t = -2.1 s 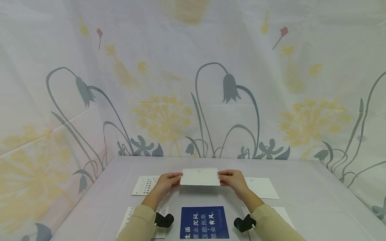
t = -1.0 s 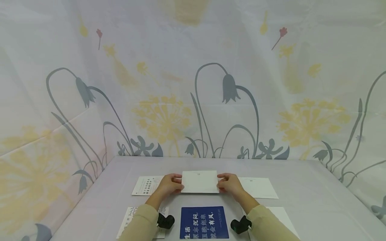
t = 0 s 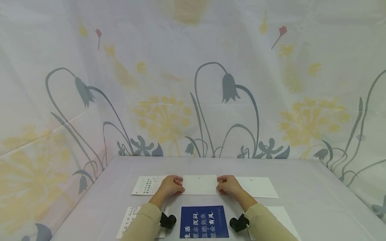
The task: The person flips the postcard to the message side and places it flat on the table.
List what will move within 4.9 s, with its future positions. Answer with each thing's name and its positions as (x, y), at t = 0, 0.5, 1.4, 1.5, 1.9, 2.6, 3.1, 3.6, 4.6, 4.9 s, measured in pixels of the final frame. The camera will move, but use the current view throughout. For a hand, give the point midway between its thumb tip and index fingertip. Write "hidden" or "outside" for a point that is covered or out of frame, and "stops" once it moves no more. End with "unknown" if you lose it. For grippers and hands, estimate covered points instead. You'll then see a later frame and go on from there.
blue postcard with white back: (204, 222) (204, 222) (204, 222) (204, 222) (204, 222) (204, 222) (204, 222) (204, 220) (203, 213) (201, 210)
left hand: (186, 184) (183, 181) (187, 190) (186, 192) (186, 204) (187, 225) (187, 227) (187, 223) (183, 206) (182, 208)
right hand: (219, 183) (219, 181) (216, 191) (215, 194) (215, 205) (217, 226) (219, 228) (219, 219) (224, 210) (224, 209)

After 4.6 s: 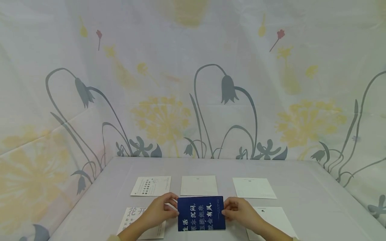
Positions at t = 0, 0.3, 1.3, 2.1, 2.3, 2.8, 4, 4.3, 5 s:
blue postcard with white back: (201, 214) (200, 211) (199, 209) (201, 212) (201, 212) (199, 216) (202, 223) (202, 223) (196, 219)
left hand: (182, 206) (181, 208) (179, 208) (180, 209) (181, 206) (180, 208) (182, 214) (182, 213) (174, 198)
right hand: (223, 210) (223, 209) (224, 207) (223, 211) (222, 212) (221, 210) (221, 217) (221, 216) (204, 205)

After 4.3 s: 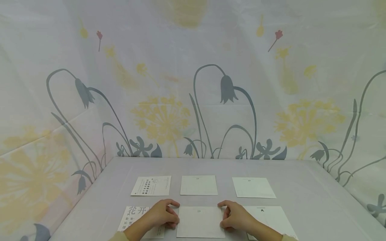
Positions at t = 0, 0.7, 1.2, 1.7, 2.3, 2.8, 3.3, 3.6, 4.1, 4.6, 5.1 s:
blue postcard with white back: (201, 222) (183, 204) stops
left hand: (181, 213) (174, 198) (164, 191) (154, 188) (145, 187) (142, 188) (142, 189) (141, 191) (143, 190) (144, 189) (143, 183)
right hand: (221, 215) (204, 205) (190, 197) (178, 190) (168, 185) (165, 185) (165, 186) (166, 189) (166, 190) (166, 189) (168, 182)

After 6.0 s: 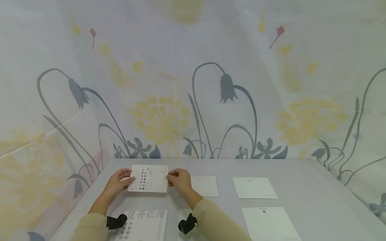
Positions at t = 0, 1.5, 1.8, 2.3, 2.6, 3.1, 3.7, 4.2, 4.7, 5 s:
left hand: (136, 174) (133, 175) (133, 175) (134, 180) (134, 182) (135, 186) (135, 187) (133, 184) (130, 185) (128, 190)
right hand: (169, 176) (169, 176) (170, 176) (169, 179) (169, 182) (169, 185) (168, 187) (167, 184) (163, 185) (163, 187)

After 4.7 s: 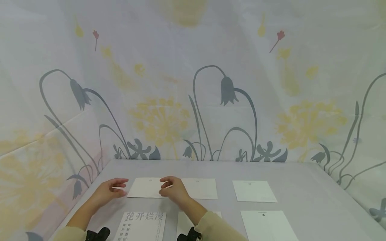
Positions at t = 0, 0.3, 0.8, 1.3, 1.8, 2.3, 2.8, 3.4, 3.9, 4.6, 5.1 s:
white postcard with large gray characters: (140, 228) (140, 228) (140, 228) (140, 228) (140, 228) (140, 228) (139, 226) (136, 216) (136, 210) (135, 210) (133, 212)
left hand: (130, 186) (127, 191) (124, 209) (122, 228) (123, 232) (123, 232) (126, 225) (119, 206) (117, 206) (115, 210) (116, 212)
right hand: (162, 186) (162, 188) (159, 205) (152, 227) (157, 236) (157, 236) (158, 226) (160, 213) stops

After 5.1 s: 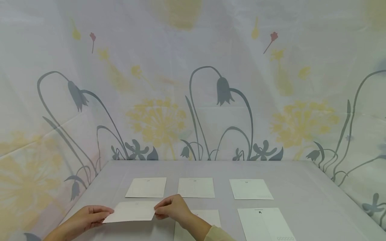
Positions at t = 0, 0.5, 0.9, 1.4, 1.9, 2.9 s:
white postcard with large gray characters: (131, 212) (133, 213) (134, 215) (135, 220) (135, 222) (135, 223)

